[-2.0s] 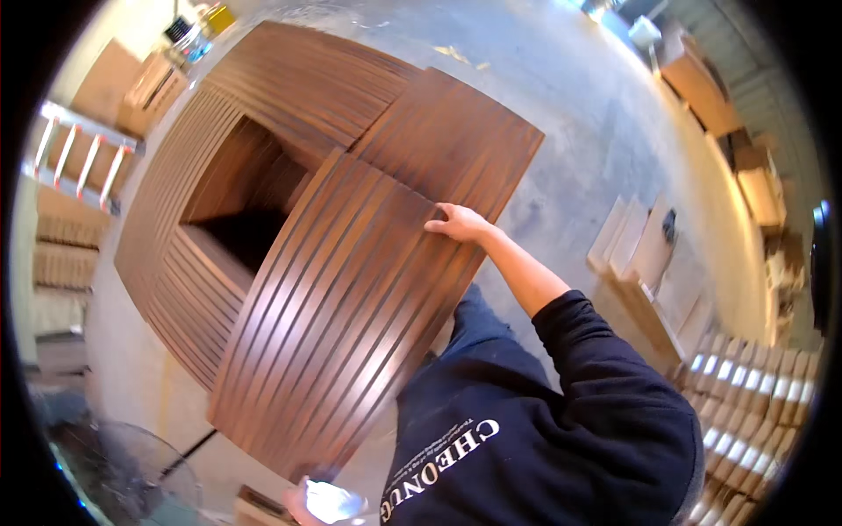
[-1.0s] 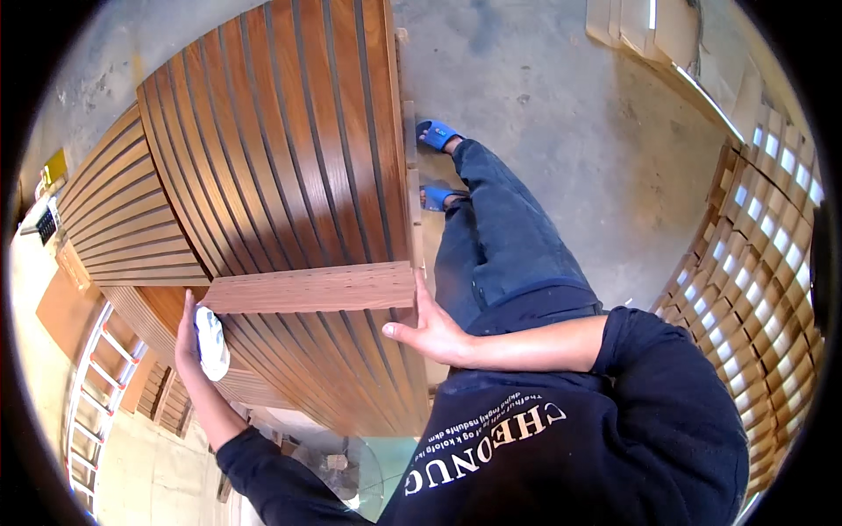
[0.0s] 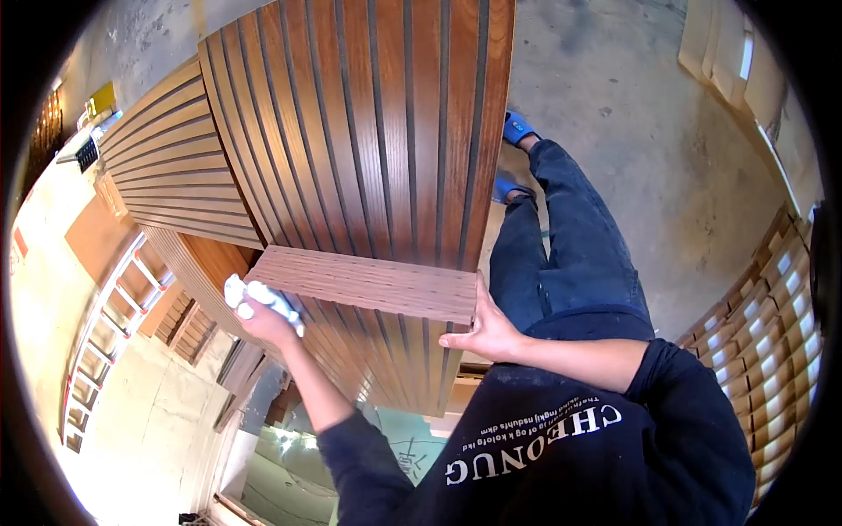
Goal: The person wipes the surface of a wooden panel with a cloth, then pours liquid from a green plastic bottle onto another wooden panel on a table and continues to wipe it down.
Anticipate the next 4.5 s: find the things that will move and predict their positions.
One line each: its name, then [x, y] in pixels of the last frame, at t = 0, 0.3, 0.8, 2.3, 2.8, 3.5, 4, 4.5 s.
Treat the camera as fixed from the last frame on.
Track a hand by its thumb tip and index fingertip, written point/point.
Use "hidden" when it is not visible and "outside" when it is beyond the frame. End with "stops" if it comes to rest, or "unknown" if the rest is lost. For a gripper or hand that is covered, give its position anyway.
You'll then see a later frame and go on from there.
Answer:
white wiping cloth: [263, 301] [441, 296] [376, 286] [282, 327] [371, 336] [374, 369] [330, 324] [312, 289]
left hand: [249, 294]/[251, 293] [481, 322]/[476, 299] [413, 285]/[412, 266] [270, 288]/[265, 283] [421, 331]/[395, 328] [374, 336]/[358, 341] [318, 292]/[300, 298] [279, 284]/[272, 283]
right hand: [440, 342]/[477, 270] [449, 346]/[477, 269] [442, 342]/[480, 274] [457, 334]/[423, 300] [456, 318]/[416, 287] [455, 294]/[426, 272] [456, 299]/[432, 267] [489, 281]/[461, 231]

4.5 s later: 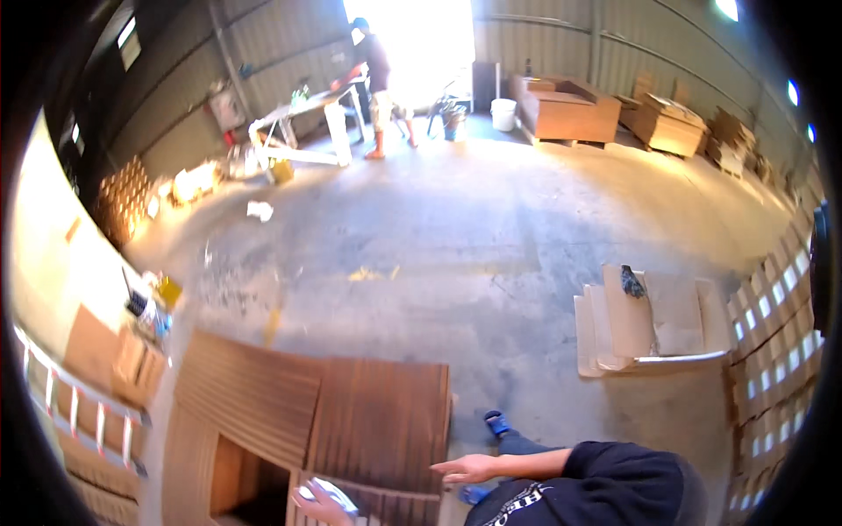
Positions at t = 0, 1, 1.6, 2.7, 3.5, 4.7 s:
white wiping cloth: [331, 497] [459, 217] [515, 263] [310, 138] [247, 150] [261, 175]
left hand: [313, 483]/[306, 484] [479, 214]/[480, 215] [390, 174]/[390, 174] [289, 208]/[289, 210] [238, 167]/[241, 169] [267, 201]/[271, 204]
right hand: [445, 483]/[430, 466] [460, 220]/[456, 210] [512, 264]/[522, 269] [311, 133]/[311, 137] [251, 149]/[247, 150] [257, 178]/[265, 176]

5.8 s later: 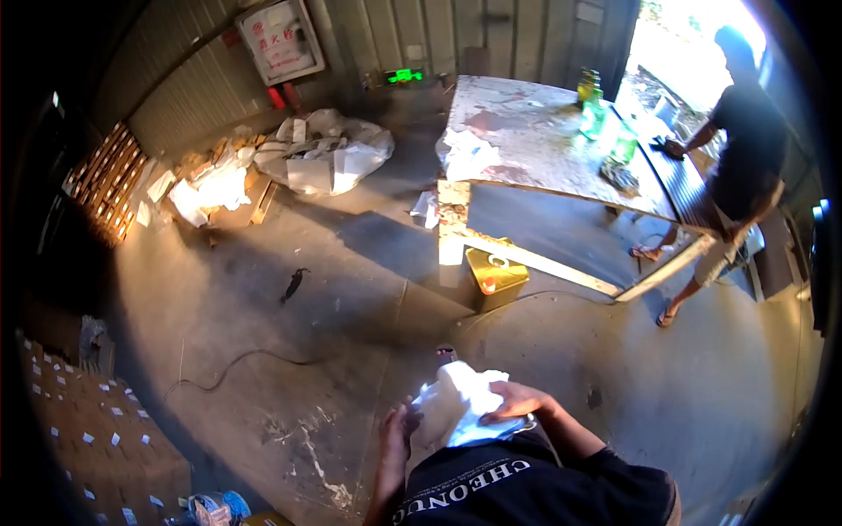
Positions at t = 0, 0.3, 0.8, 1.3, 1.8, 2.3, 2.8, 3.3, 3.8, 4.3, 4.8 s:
white wiping cloth: [484, 410] [552, 249] [502, 152] [493, 158] [481, 104] [470, 129] [467, 138] [464, 147] [464, 116] [426, 113] [433, 124]
long white cloth: [447, 401] [484, 267] [472, 172] [482, 164] stops
small white cloth: [426, 208] [426, 208] [426, 208] [426, 208] [426, 208] [426, 208] [436, 207] [422, 215] [397, 132] [451, 66] [477, 124]
left hand: [399, 407]/[408, 400] [368, 418]/[367, 416] [349, 352]/[349, 359] [317, 210]/[315, 213] [349, 177]/[348, 179] [403, 176]/[402, 180] [437, 203]/[438, 202] [423, 207]/[420, 216] [390, 115]/[394, 122] [427, 39]/[450, 55] [453, 85]/[470, 92]
right hand: [483, 424]/[476, 397] [565, 260]/[554, 246] [495, 151]/[518, 142] [496, 156]/[520, 148] [482, 101]/[495, 97] [472, 127]/[481, 123] [482, 140]/[493, 137] [480, 130]/[490, 129] [463, 118]/[472, 116] [425, 114]/[434, 118] [435, 127]/[442, 129]

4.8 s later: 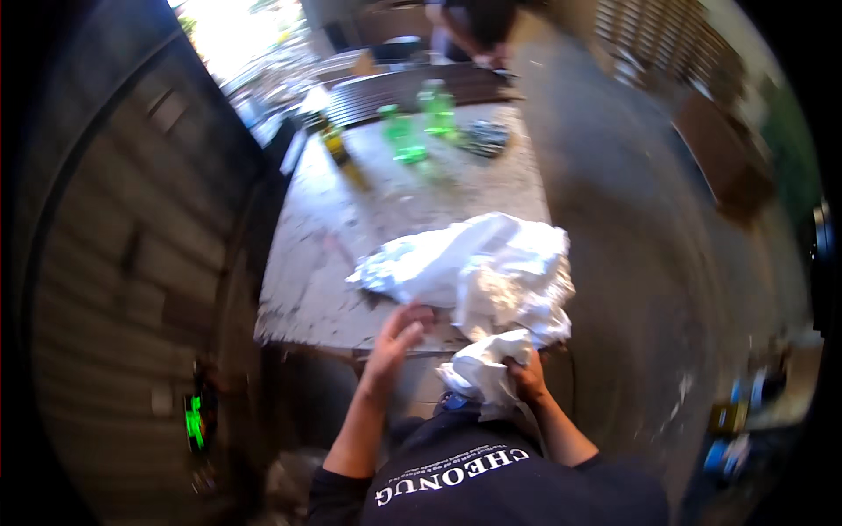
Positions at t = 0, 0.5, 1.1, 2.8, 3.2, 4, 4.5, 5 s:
white wiping cloth: [484, 370] [237, 396] [194, 396] hidden hidden [111, 283] [108, 278] [165, 227]
yellow drinking bottle with green lid: [329, 138] [329, 138] [329, 138] hidden [244, 125] hidden hidden hidden
left hand: [419, 329]/[418, 301] [277, 466]/[281, 442] [185, 416]/[190, 408] [185, 198]/[187, 192] [118, 197]/[114, 193] unknown
right hand: [503, 362]/[496, 352] [245, 397]/[230, 367] [209, 410]/[203, 390] unknown

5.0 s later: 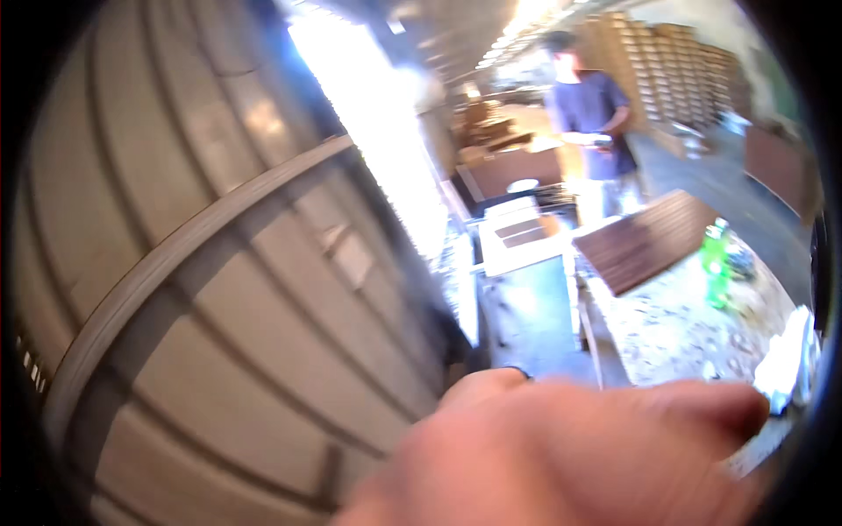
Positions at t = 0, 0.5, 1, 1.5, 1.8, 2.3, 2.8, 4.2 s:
white wiping cloth: [521, 482] [568, 389] [551, 339] [567, 305] [559, 289] [624, 307] [631, 323] [630, 326]
green plastic bottle with green cap: [718, 283] [718, 283] [718, 283] [718, 283] [726, 283] [737, 315] [734, 442] [739, 425]
green plastic bottle with white cap: [713, 247] [713, 247] [713, 247] [713, 247] [713, 247] [713, 247] [713, 247] [764, 369]
left hand: [416, 378]/[399, 354] [574, 337]/[571, 325] [574, 328]/[582, 326] [560, 304]/[566, 301] [557, 285]/[560, 282] [622, 306]/[628, 297] [635, 324]/[639, 319] [636, 327]/[640, 317]
right hand: outside [482, 352]/[466, 331] [552, 352]/[557, 346] [585, 312]/[592, 314] [712, 288]/[735, 291] [733, 310]/[754, 312] [733, 432]/[742, 459] [764, 363]/[785, 369]

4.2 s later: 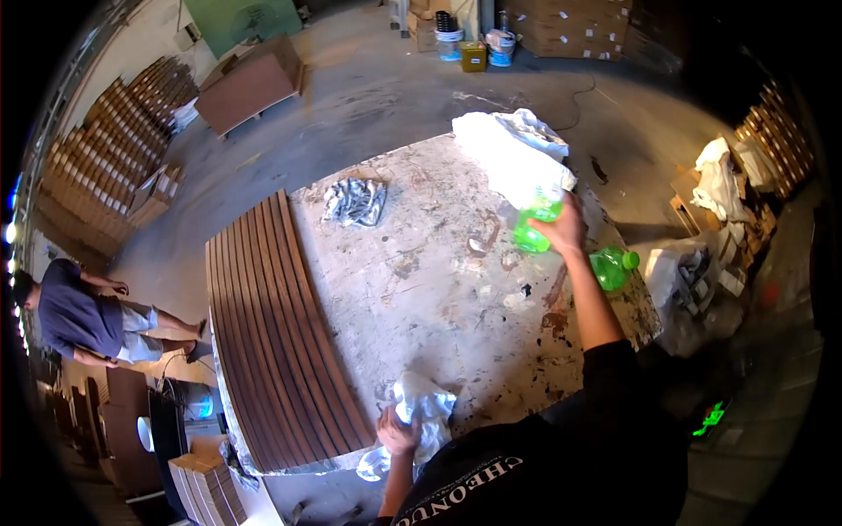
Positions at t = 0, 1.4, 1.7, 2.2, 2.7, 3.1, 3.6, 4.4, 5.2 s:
white wiping cloth: [416, 421] [272, 451] [306, 454] [325, 456] [342, 466] [380, 448] [379, 448] [380, 442] [396, 389]
dark slatted wooden panel: [276, 335] [290, 336] [323, 321] [366, 323] [372, 319] [359, 316] stops
grey stained rag: [354, 201] [354, 201] [354, 201] [354, 201] [354, 201] [354, 201] [412, 197] [466, 280] [352, 480]
left hand: [416, 412]/[400, 405] [252, 412]/[247, 406] [294, 419]/[286, 410] [316, 417]/[306, 404] [322, 422]/[308, 413] [381, 392]/[371, 387] [383, 406]/[381, 406] [378, 392]/[376, 391] [328, 489]/[329, 478]
right hand: [531, 220]/[553, 189] [367, 422]/[378, 386] [407, 395]/[435, 367] [459, 408]/[484, 386] [460, 355]/[468, 337] [419, 258]/[428, 235] [395, 211]/[396, 195] [504, 258]/[474, 249] [407, 472]/[399, 462]

